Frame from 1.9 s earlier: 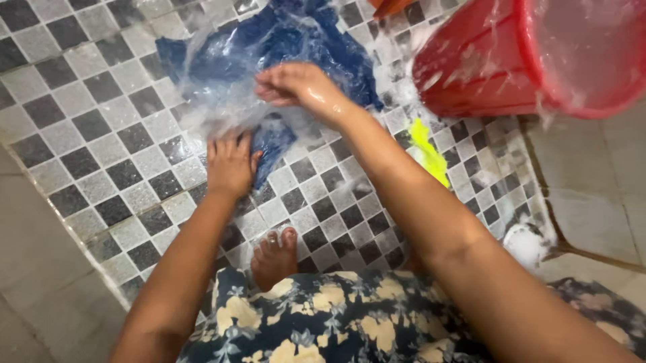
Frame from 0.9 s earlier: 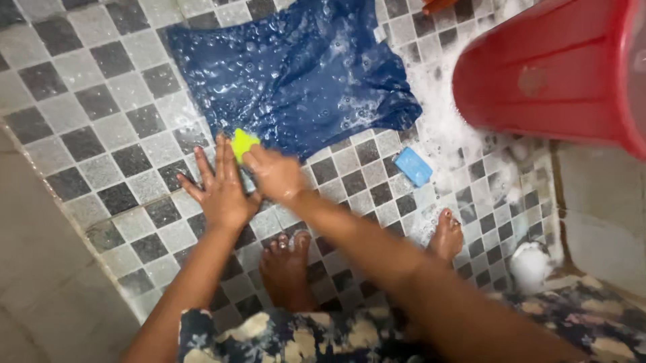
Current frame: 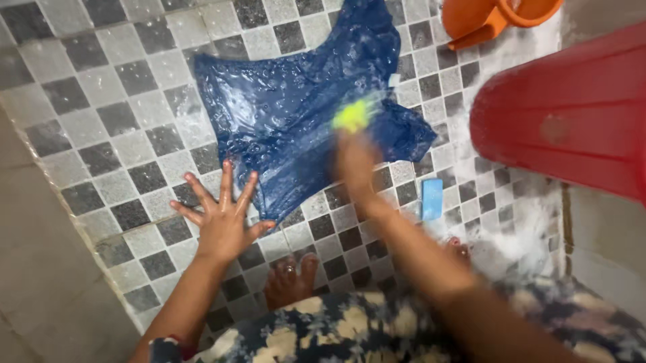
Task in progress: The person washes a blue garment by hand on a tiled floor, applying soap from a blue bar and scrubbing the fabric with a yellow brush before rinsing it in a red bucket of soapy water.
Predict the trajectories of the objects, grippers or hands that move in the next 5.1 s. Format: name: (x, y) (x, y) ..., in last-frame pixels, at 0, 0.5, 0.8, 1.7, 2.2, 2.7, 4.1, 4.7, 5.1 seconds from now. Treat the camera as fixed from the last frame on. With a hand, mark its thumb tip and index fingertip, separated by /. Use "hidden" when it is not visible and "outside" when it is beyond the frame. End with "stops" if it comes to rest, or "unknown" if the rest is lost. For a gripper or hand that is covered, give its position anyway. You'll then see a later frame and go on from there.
blue T-shirt: (315, 109) (300, 112) (302, 110) (292, 117) (263, 121) (257, 116) (306, 116) (310, 153) (299, 172)
yellow scrub brush: (354, 126) (349, 79) (335, 39) (275, 183) (259, 191) (261, 206) (395, 11) (409, 111) (411, 150)
left hand: (275, 227)/(248, 172) (275, 231)/(253, 179) (273, 234)/(249, 185) (269, 232)/(219, 177) (267, 234)/(218, 179) (262, 234)/(216, 176) (264, 239)/(219, 180) stops
right hand: (341, 147)/(343, 138) (341, 100)/(343, 99) (343, 67)/(342, 54) (278, 189)/(278, 182) (270, 180)/(264, 177) (269, 200)/(258, 195) (388, 32)/(384, 22) (383, 125)/(389, 97) (398, 154)/(397, 139)

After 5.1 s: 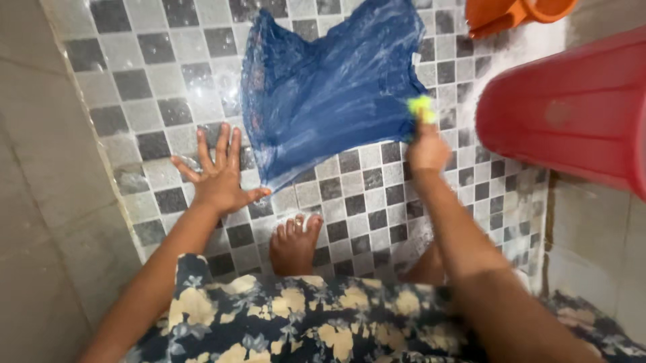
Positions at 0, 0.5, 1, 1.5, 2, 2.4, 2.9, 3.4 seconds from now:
blue T-shirt: (333, 91) (334, 85) (333, 85) (334, 92) (343, 101) (345, 81) (344, 73) (337, 76)
yellow scrub brush: (423, 115) (415, 126) (408, 119) (383, 90) (344, 78) (283, 172) (307, 123) (344, 60)
right hand: (405, 135)/(406, 121) (400, 148)/(402, 130) (398, 139)/(397, 127) (380, 104)/(380, 102) (349, 95)/(345, 91) (289, 154)/(273, 141) (324, 106)/(306, 84) (337, 84)/(337, 75)

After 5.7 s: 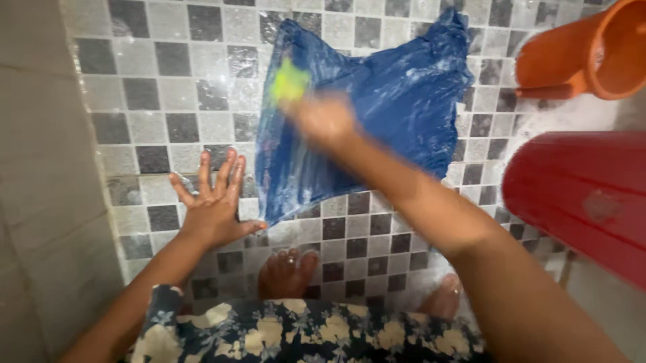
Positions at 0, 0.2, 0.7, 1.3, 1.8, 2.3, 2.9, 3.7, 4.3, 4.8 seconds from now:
blue T-shirt: (365, 116) (350, 123) (365, 118) (364, 121) (348, 120) (346, 135) (351, 126) (384, 124) (460, 229) (397, 110)
yellow scrub brush: (298, 91) (342, 9) (508, 15) (504, 66) (443, 134) (376, 166) (434, 161) (496, 187) (497, 179) (498, 173)
left hand: (265, 232)/(240, 160) (264, 234)/(238, 163) (269, 234)/(242, 162) (266, 233)/(237, 160) (258, 228)/(229, 155) (264, 229)/(237, 154) (262, 232)/(234, 160) (280, 210)/(276, 201) (324, 218)/(333, 215) (275, 180)/(264, 173)
right hand: (296, 124)/(288, 112) (327, 55)/(325, 51) (461, 30)/(462, 25) (469, 78)/(470, 64) (422, 146)/(420, 141) (368, 187)/(366, 172) (420, 180)/(417, 169) (465, 165)/(463, 165) outside (475, 182)/(508, 179)

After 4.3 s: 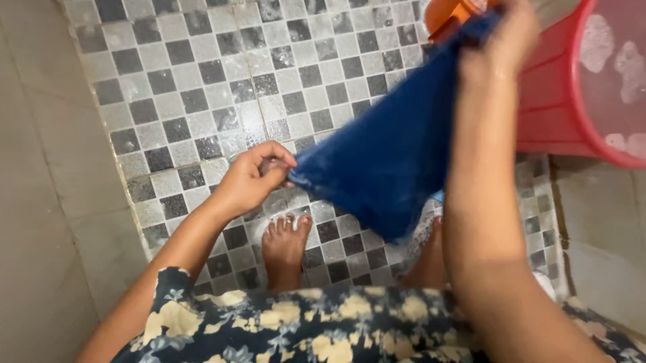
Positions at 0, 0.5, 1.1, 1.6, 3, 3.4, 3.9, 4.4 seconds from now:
blue T-shirt: (396, 151) (337, 90) (339, 88) (331, 88) (320, 108) (319, 105) (321, 104) (317, 108)
yellow scrub brush: (445, 122) (444, 117) (335, 95) (335, 95) (283, 93) (251, 167) (292, 113) (365, 60)
left hand: (283, 168)/(290, 164) (258, 171)/(249, 168) (257, 171)/(252, 172) (259, 169)/(248, 172) (233, 185)/(226, 186) (230, 185)/(221, 185) (231, 187)/(220, 190) (232, 191)/(224, 192)
right hand: outside/(500, 4) (430, 131)/(455, 119) outside outside (289, 106)/(268, 100) (252, 166)/(252, 160) (282, 125)/(288, 129) (346, 79)/(350, 76)

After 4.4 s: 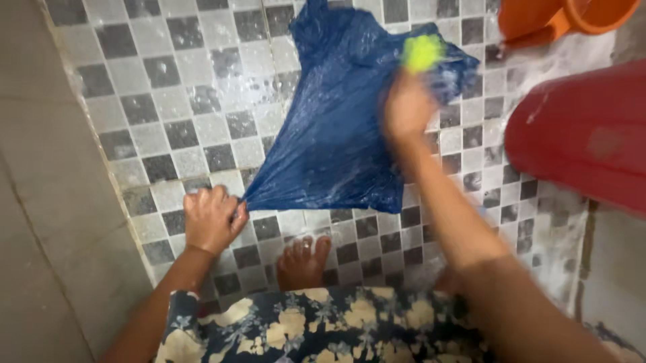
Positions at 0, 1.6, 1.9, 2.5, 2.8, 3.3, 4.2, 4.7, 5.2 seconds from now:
blue T-shirt: (353, 116) (347, 129) (357, 126) (356, 132) (341, 132) (341, 126) (351, 117) (348, 113) (352, 117)
yellow scrub brush: (420, 63) (438, 97) (260, 206) (261, 214) (317, 5) (292, 86) (254, 208) (332, 101) (473, 45)
left hand: (244, 207)/(234, 207) (233, 220)/(222, 224) (234, 219)/(222, 221) (230, 222)/(220, 223) (229, 225)/(219, 227) (227, 222)/(218, 225) (221, 222)/(209, 223) (227, 217)/(217, 220) (225, 215)/(216, 221)
right hand: (393, 84)/(398, 79) (409, 120)/(414, 114) (272, 194)/(271, 189) (259, 218)/(259, 211) (324, 36)/(320, 28) (330, 16)/(326, 6) (256, 205)/(252, 199) (330, 133)/(332, 126) (443, 59)/(446, 53)

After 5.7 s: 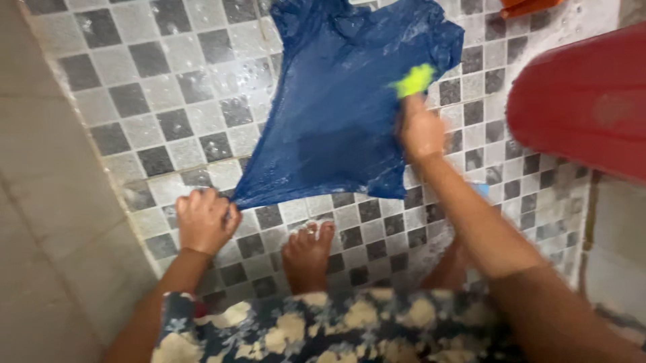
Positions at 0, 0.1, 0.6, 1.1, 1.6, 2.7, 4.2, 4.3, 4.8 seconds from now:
blue T-shirt: (345, 101) (355, 105) (357, 92) (387, 103) (501, 122) (575, 232) (539, 182) (537, 194) (541, 205)
yellow scrub brush: (415, 89) (474, 82) (427, 142) (507, 207) stops
left hand: (236, 205)/(226, 210) (239, 205)/(230, 209) (237, 204)/(228, 207) (288, 187)/(277, 189) (405, 45)/outside (595, 167)/(587, 162) outside outside outside/(634, 98)
right hand: (403, 113)/(404, 101) (437, 90)/(441, 89) (411, 163)/(415, 153) (389, 180)/(411, 163) (622, 102)/(631, 67) outside (483, 186)/(480, 173) (498, 181)/(486, 178) (611, 147)/(596, 148)

